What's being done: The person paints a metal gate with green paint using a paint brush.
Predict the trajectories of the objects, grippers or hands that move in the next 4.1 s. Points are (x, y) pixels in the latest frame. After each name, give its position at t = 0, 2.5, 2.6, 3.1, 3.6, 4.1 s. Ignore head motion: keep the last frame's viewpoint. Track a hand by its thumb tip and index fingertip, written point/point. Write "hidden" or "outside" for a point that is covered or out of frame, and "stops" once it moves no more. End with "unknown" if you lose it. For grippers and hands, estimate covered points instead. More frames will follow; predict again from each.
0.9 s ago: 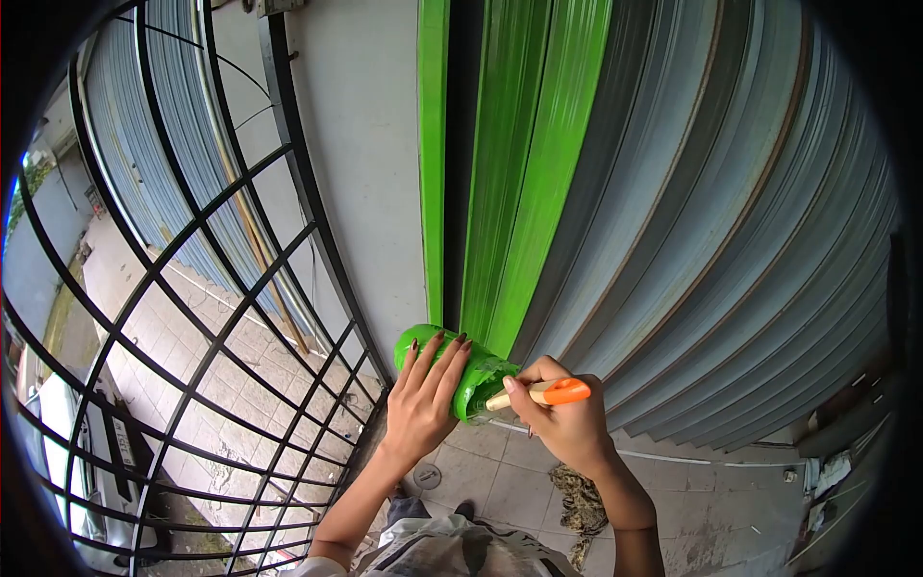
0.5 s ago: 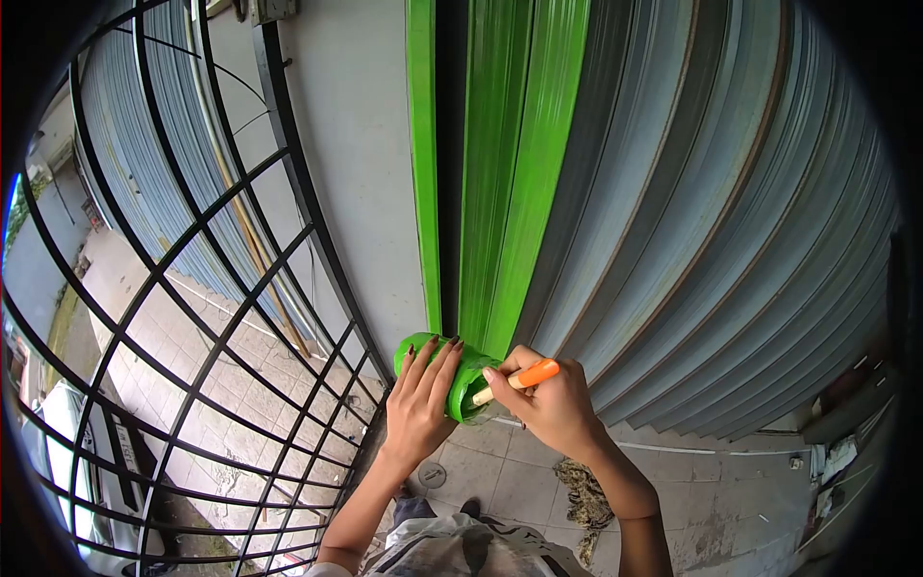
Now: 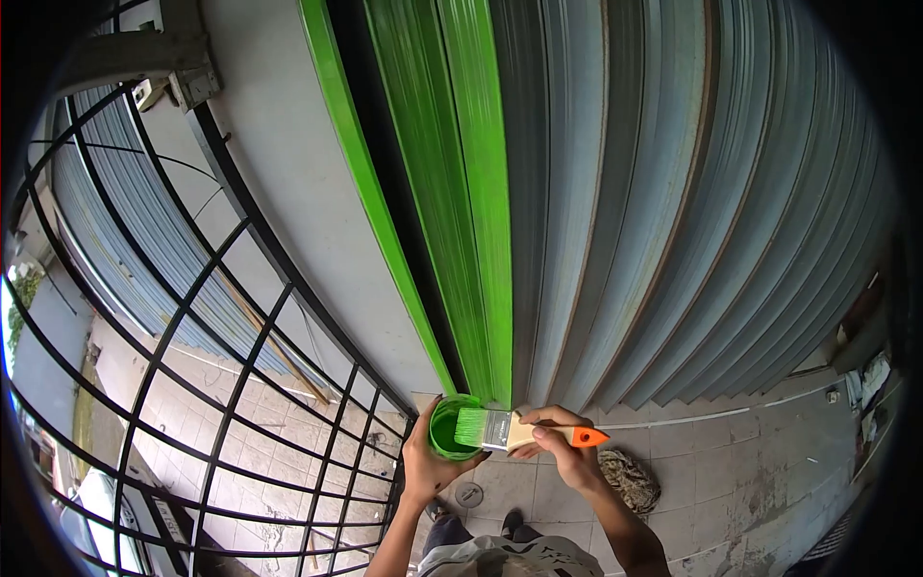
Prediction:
green plastic paint container: (457, 427) hidden (415, 393) stops
paint brush with orange-tipped handle: (525, 431) (477, 334) (478, 324) (484, 345) (489, 354) (485, 341)
right hand: (534, 429)/(520, 421) (478, 333)/(472, 330) (480, 327)/(475, 323) (486, 342)/(480, 338) (492, 352)/(487, 348) (489, 343)/(485, 338)

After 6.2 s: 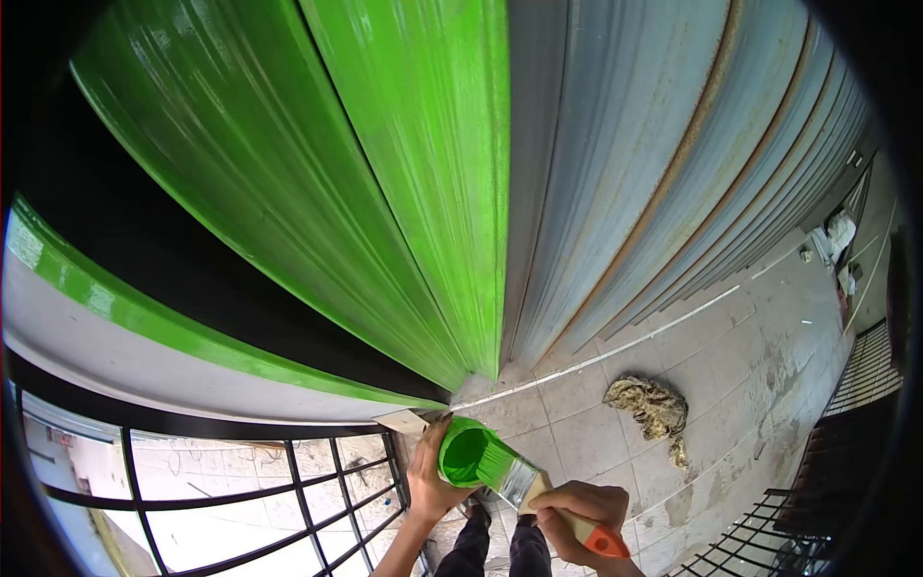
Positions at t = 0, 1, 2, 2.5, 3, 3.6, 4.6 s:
green plastic paint container: (467, 453) (494, 474) (473, 473) (438, 437) (419, 450) (420, 463) (410, 465)
paint brush with orange-tipped handle: (545, 499) (567, 532) (541, 488) (488, 426) (466, 378) (465, 379) (463, 340)
left hand: (483, 469)/(445, 421) (506, 486)/(488, 474) (502, 494)/(454, 452) (467, 452)/(428, 419) (445, 467)/(410, 435) (444, 479)/(414, 449) (436, 486)/(398, 447)
right hand: (538, 510)/(535, 500) (530, 535)/(548, 516) (557, 492)/(545, 484) (507, 437)/(489, 421) (471, 380)/(461, 371) (469, 379)/(459, 373) (477, 353)/(463, 342)

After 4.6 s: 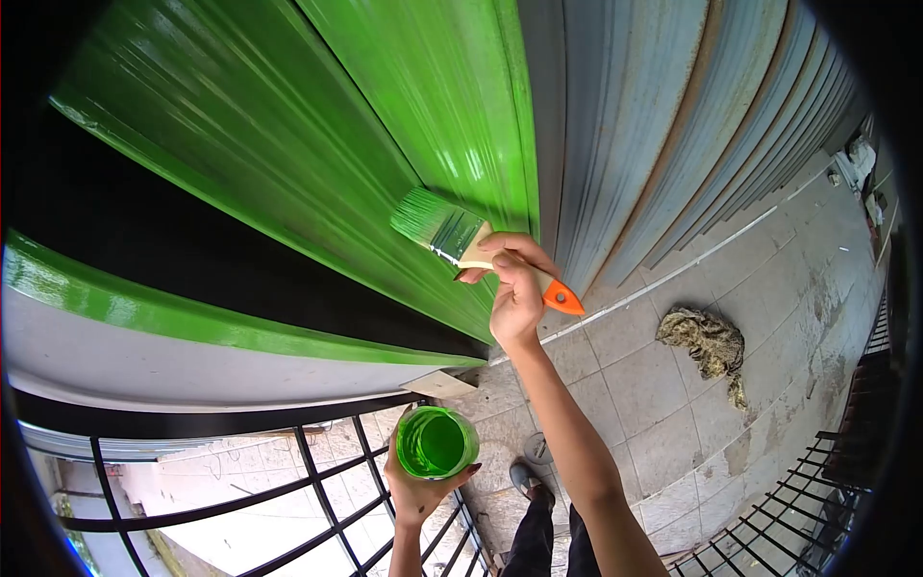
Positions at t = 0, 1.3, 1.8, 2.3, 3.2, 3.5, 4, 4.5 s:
green plastic paint container: (437, 443) (424, 466) (423, 476) (429, 477) (417, 491) (408, 495) (409, 498) (391, 478)
paint brush with orange-tipped handle: (485, 250) (456, 156) (481, 222) (491, 275) (449, 271) (373, 220) (364, 199) outside
left hand: (474, 467)/(419, 420) (464, 492)/(410, 439) (463, 505)/(407, 446) (469, 507)/(418, 450) (457, 521)/(396, 458) (453, 526)/(386, 460) (453, 530)/(390, 465) (421, 488)/(317, 444)
right hand: (508, 266)/(486, 254) (476, 163)/(443, 149) (481, 208)/(460, 207) (497, 263)/(479, 260) (444, 257)/(422, 259) (401, 231)/(362, 226) (375, 197)/(335, 200) outside

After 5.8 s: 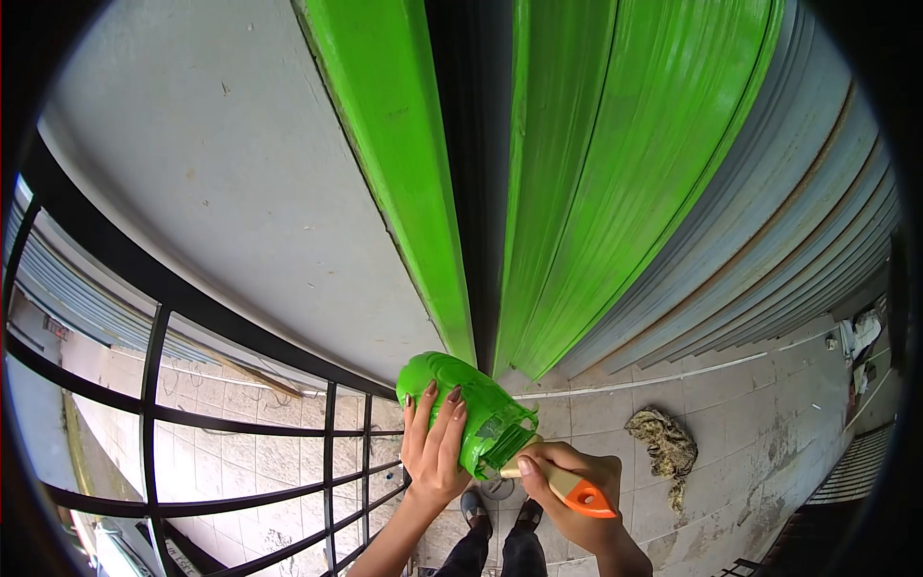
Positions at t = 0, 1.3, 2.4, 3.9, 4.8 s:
green plastic paint container: (466, 411) (492, 443) (476, 439) (490, 422) (470, 435)
paint brush with orange-tipped handle: (542, 473) (581, 311) (603, 447) (559, 464) (558, 343)
left hand: (477, 427)/(459, 403) (521, 472)/(487, 415) (496, 460)/(452, 403) (503, 438)/(454, 388) (500, 462)/(462, 412)
right hand: (516, 466)/(524, 457) (591, 320)/(575, 315) (606, 456)/(591, 455) (563, 471)/(550, 470) (567, 345)/(554, 339)

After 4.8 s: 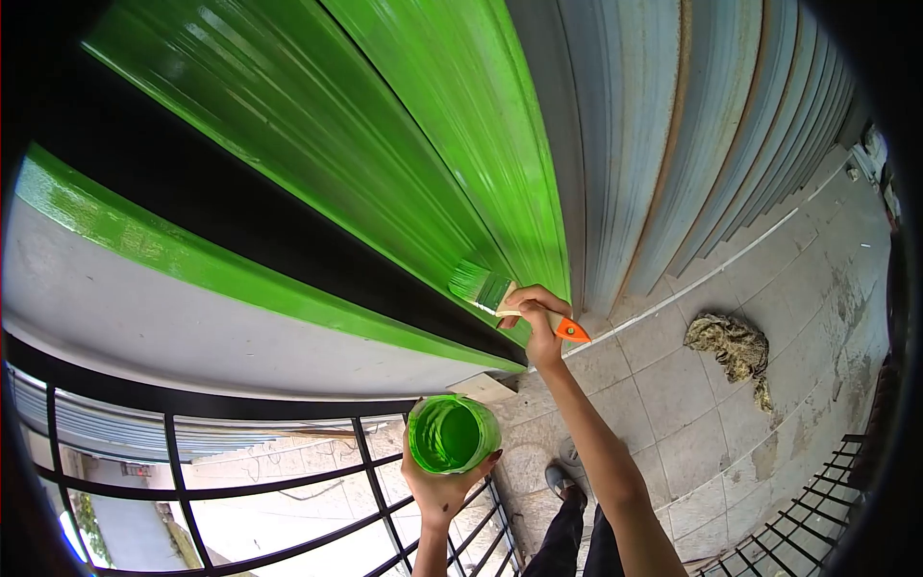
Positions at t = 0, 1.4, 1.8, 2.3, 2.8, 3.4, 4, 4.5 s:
green plastic paint container: (453, 434) (441, 444) (428, 438) (420, 444) (405, 448) (395, 458) (396, 467) (393, 468)
paint brush with orange-tipped handle: (516, 303) (526, 305) (448, 156) (491, 266) (505, 300) (470, 260) (478, 295) (479, 270)
left hand: (496, 454)/(439, 413) (479, 463)/(430, 423) (471, 461)/(415, 416) (459, 464)/(407, 421) (446, 469)/(391, 425) (442, 482)/(382, 435) (440, 489)/(382, 445) (433, 488)/(382, 447)
right hand: (527, 302)/(510, 301) (529, 296)/(512, 298) (451, 149)/(414, 160) (480, 251)/(462, 259) (509, 288)/(494, 295) (475, 251)/(457, 261) (472, 282)/(455, 287) (486, 271)/(463, 271)

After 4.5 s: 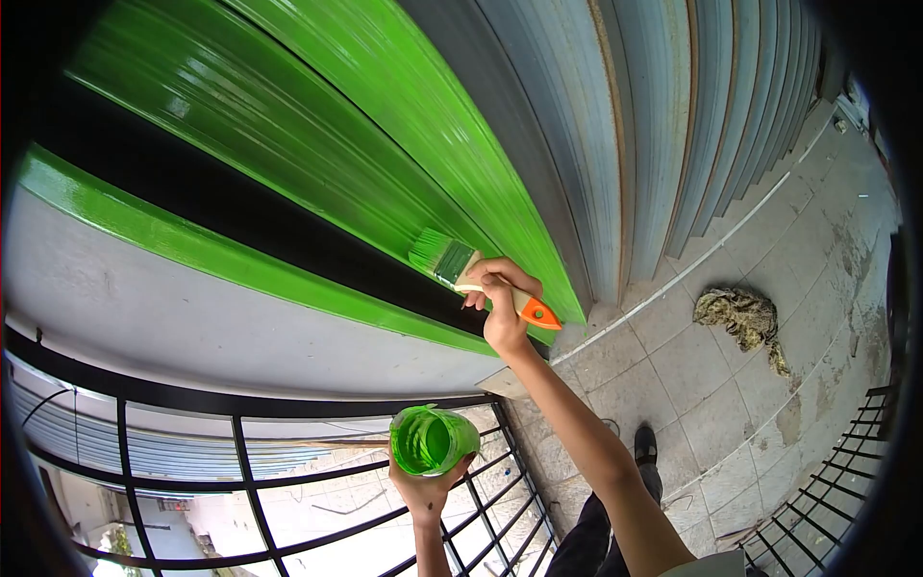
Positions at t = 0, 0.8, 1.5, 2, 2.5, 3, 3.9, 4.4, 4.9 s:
green plastic paint container: (434, 440) (430, 439) (401, 446) (396, 458) (392, 464) (382, 466) (389, 472) (388, 476) (405, 478)
paint brush with orange-tipped handle: (482, 277) (457, 250) (337, 134) (427, 206) (350, 234) (333, 254) (448, 240) (360, 110) (509, 283)
left hand: (467, 453)/(424, 424) (465, 453)/(420, 421) (445, 465)/(391, 426) (436, 474)/(385, 438) (434, 484)/(379, 446) (424, 484)/(370, 447) (426, 488)/(377, 455) (426, 492)/(377, 457) (439, 492)/(394, 458)
right hand: (487, 277)/(471, 279) (452, 237)/(437, 245) (339, 124)/(313, 141) (423, 192)/(405, 201) (351, 235)/(338, 240) (346, 261)/(331, 261) (460, 230)/(442, 237) (365, 111)/(341, 125) (504, 271)/(492, 278)

